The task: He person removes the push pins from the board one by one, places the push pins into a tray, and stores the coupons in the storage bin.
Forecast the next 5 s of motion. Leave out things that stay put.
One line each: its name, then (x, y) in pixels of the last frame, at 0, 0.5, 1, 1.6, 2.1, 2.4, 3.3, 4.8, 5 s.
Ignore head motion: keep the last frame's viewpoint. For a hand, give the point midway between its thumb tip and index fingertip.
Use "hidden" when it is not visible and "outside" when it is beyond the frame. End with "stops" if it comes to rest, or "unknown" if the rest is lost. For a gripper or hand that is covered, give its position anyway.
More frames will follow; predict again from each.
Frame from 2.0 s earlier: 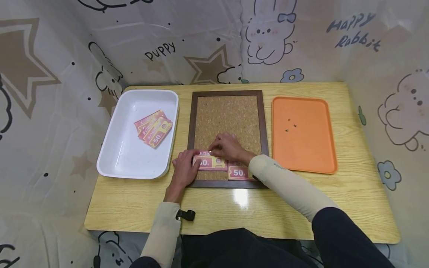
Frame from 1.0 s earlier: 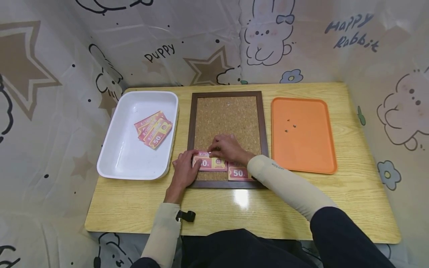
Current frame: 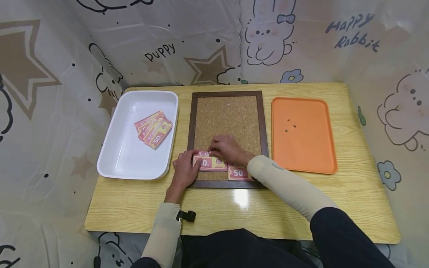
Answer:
small metal push pin: (210, 152) (210, 152) (209, 151) (209, 151) (210, 152) (209, 152) (208, 153) (217, 137) (219, 136)
right hand: (209, 153) (209, 152) (209, 152) (211, 150) (209, 151) (209, 152) (208, 154) (217, 139) (220, 137)

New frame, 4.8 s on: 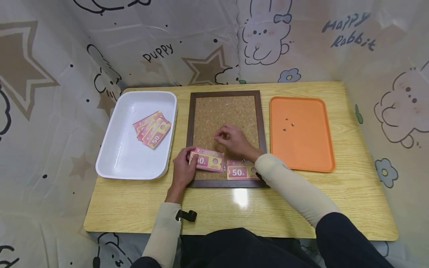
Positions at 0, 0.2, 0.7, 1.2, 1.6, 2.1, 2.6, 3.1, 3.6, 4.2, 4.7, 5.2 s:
pink and yellow coupon: (207, 160) (207, 159) (207, 156) (205, 150) (197, 146) (187, 141) (181, 138) (176, 135) (168, 134) (158, 135) (156, 136) (154, 138)
small metal push pin: (215, 137) (217, 135) (226, 131) (240, 126) (253, 123) (263, 123) (273, 122) (278, 123) (282, 125) (287, 128) (292, 130) (293, 132)
left hand: (197, 151) (197, 149) (197, 146) (193, 141) (184, 137) (174, 135) (167, 132) (162, 131) (153, 131) (143, 132) stops
right hand: (215, 139) (218, 136) (226, 130) (239, 125) (252, 122) (262, 121) (271, 121) (276, 122) (280, 124) (285, 126) (290, 129) (291, 131)

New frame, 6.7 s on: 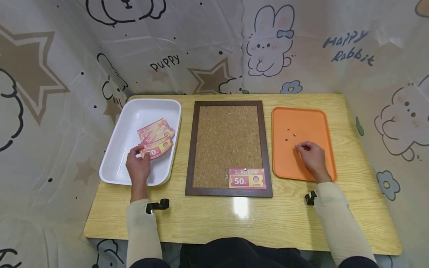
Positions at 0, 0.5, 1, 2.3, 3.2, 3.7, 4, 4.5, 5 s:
left hand: (147, 149) (146, 151) (147, 153) (147, 142) (159, 140) (174, 140) (185, 141) (194, 146) (203, 153)
right hand: (294, 146) (294, 147) (294, 147) (295, 142) (289, 145) (283, 147) (278, 150) (271, 154) (262, 159)

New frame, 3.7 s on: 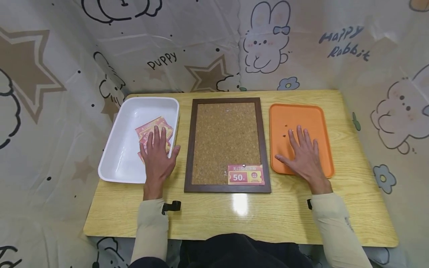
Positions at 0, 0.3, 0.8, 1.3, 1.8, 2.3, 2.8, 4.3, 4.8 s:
left hand: (172, 137) (183, 139) (193, 143) (201, 150) (211, 156) (219, 161) (225, 164) (231, 171) (233, 172)
right hand: (281, 143) (276, 147) (269, 151) (260, 155) (253, 160) (249, 162) (245, 165) stops

